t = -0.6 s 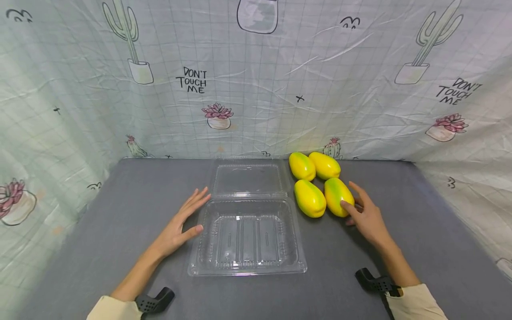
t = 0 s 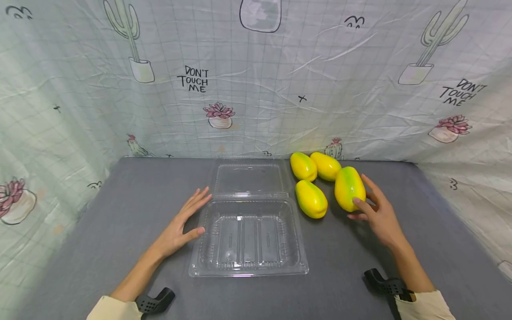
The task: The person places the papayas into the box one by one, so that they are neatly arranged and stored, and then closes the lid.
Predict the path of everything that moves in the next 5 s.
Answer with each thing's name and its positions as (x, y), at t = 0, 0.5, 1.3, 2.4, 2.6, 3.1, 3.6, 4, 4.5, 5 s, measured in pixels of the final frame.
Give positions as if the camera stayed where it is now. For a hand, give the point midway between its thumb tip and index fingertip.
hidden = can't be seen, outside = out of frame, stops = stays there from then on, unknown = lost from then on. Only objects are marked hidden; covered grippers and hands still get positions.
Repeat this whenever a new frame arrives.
yellow-green papaya: (350, 189) (340, 178) (303, 177) (255, 195) (250, 197) (233, 206) (227, 212) (225, 216) stops
right hand: (357, 188) (348, 181) (312, 184) (263, 199) (258, 202) (241, 211) (234, 216) (232, 219) unknown

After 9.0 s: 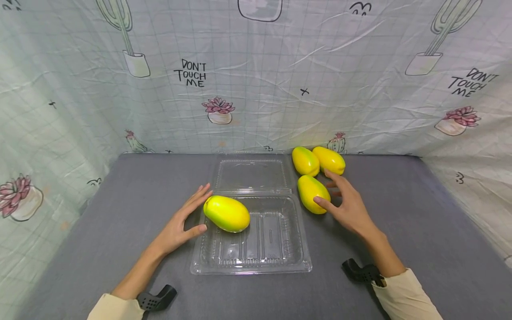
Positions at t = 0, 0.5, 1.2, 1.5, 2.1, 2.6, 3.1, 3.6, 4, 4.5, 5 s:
yellow-green papaya: (314, 195) (314, 195) (314, 195) (315, 196) (320, 192) (321, 185) (313, 182) (302, 183) (292, 188) (280, 198) (272, 208)
right hand: (319, 186) (316, 188) (313, 191) (314, 192) (320, 189) (321, 185) (316, 183) (305, 185) (295, 190) (282, 199) (273, 208)

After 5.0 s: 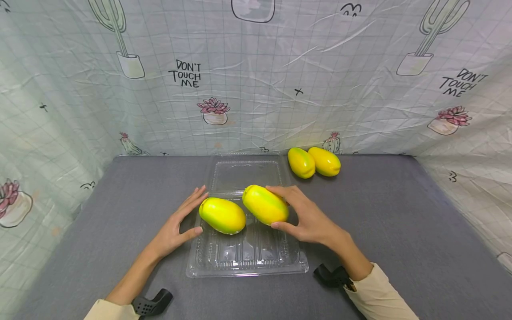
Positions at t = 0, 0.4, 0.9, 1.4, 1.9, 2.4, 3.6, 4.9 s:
right hand: (268, 208) (264, 214) (265, 216) (264, 216) (264, 216) (264, 216) (265, 213) (311, 163)

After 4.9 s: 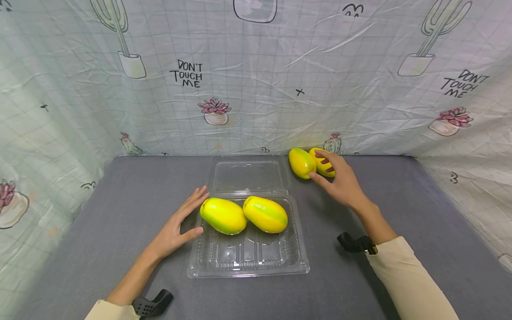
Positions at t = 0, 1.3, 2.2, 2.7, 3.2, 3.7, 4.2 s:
yellow papaya: (324, 163) (324, 163) (325, 162) (326, 163) (330, 163) (336, 162) (337, 160)
right hand: (312, 164) (330, 159) (330, 161) (330, 164) (334, 165) (340, 164) (342, 163)

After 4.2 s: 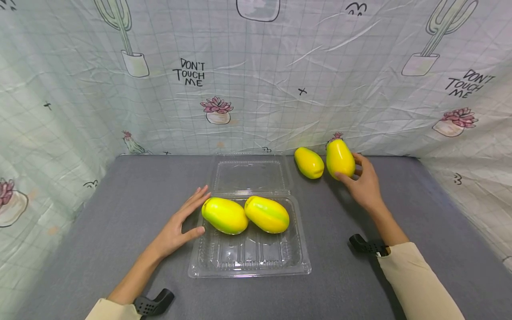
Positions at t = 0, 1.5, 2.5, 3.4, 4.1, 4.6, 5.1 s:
yellow papaya: (340, 160) (289, 177) (244, 211) (227, 238) (223, 246) stops
right hand: (345, 163) (296, 183) (251, 217) (233, 241) (231, 249) stops

